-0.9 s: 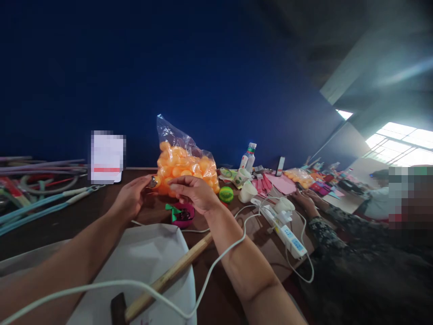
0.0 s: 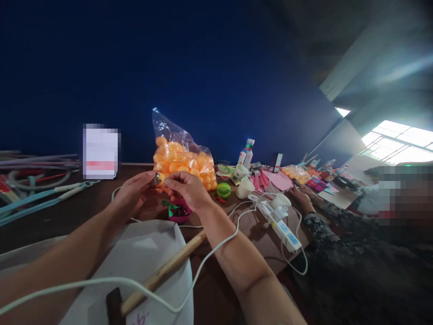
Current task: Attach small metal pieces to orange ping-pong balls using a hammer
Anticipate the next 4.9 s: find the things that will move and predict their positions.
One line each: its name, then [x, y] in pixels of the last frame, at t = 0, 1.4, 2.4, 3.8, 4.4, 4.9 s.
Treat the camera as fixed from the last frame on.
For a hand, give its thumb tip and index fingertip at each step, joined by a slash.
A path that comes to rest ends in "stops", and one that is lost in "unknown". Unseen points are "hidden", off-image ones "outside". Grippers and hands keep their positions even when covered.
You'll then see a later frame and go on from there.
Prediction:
small round shiny metal piece: [156, 180] [161, 183] [161, 185] [162, 184] [162, 186] [162, 188]

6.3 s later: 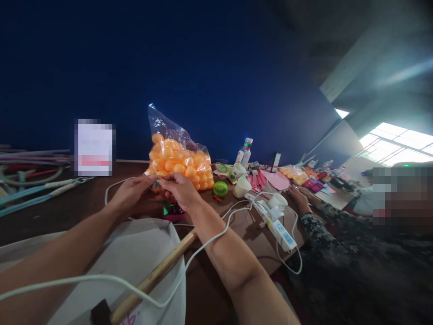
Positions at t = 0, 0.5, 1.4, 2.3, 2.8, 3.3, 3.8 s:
wooden-handled hammer: [145, 285] [145, 285] [146, 193] [160, 176] [161, 173] [158, 179] [157, 176]
small round shiny metal piece: [156, 184] [145, 175] hidden [144, 175] stops
left hand: [158, 177]/[163, 181] [142, 170]/[146, 172] unknown
right hand: [156, 180]/[164, 181] [137, 240]/[134, 228] [146, 207]/[151, 200] [166, 181]/[161, 185] [167, 180]/[162, 182] stops

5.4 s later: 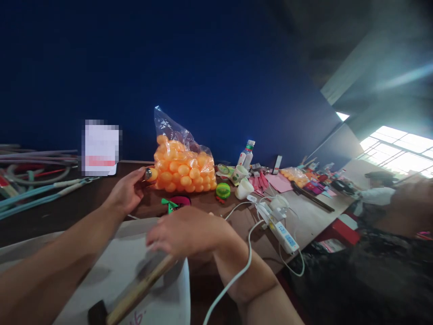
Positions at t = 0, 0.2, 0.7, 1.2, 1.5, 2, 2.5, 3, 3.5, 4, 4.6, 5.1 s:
right hand: [159, 239]/[159, 241] [182, 204]/[180, 207] [181, 207]/[180, 207] [183, 209]/[180, 209] [184, 209]/[181, 208] [185, 209]/[181, 209] [185, 209]/[181, 209] [186, 211]/[182, 210] [186, 211]/[183, 210] [180, 200]/[179, 201] [172, 181]/[173, 180] [176, 182]/[178, 184]

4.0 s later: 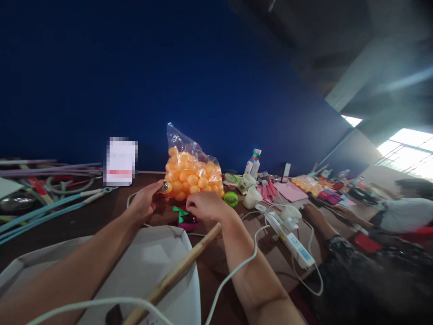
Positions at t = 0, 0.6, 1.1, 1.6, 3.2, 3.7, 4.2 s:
small round shiny metal piece: [164, 186] [164, 186] [164, 186] [165, 186] [174, 192] stops
left hand: [165, 183]/[166, 184] [162, 184]/[166, 185] [163, 184]/[165, 185] [163, 185]/[169, 184] [174, 190]/[178, 188] stops
right hand: [190, 209]/[189, 210] [183, 191]/[184, 190] [187, 192]/[188, 194] [185, 188]/[183, 187] [177, 189]/[180, 189] stops

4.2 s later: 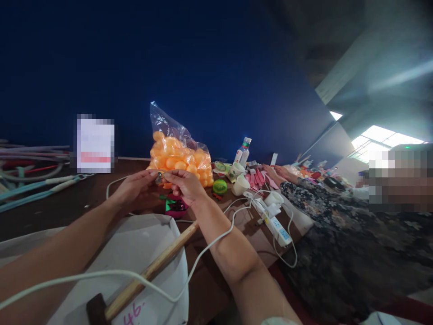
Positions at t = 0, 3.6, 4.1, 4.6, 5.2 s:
wooden-handled hammer: [145, 277] [142, 276] [162, 173] [167, 170] [164, 169]
small round shiny metal piece: [159, 178] [149, 170] stops
left hand: [160, 175]/[164, 175] [147, 168]/[150, 168] unknown
right hand: [163, 175]/[165, 176] [150, 281]/[146, 277] [167, 178]/[171, 187] [171, 175]/[174, 181] [170, 175]/[173, 182]

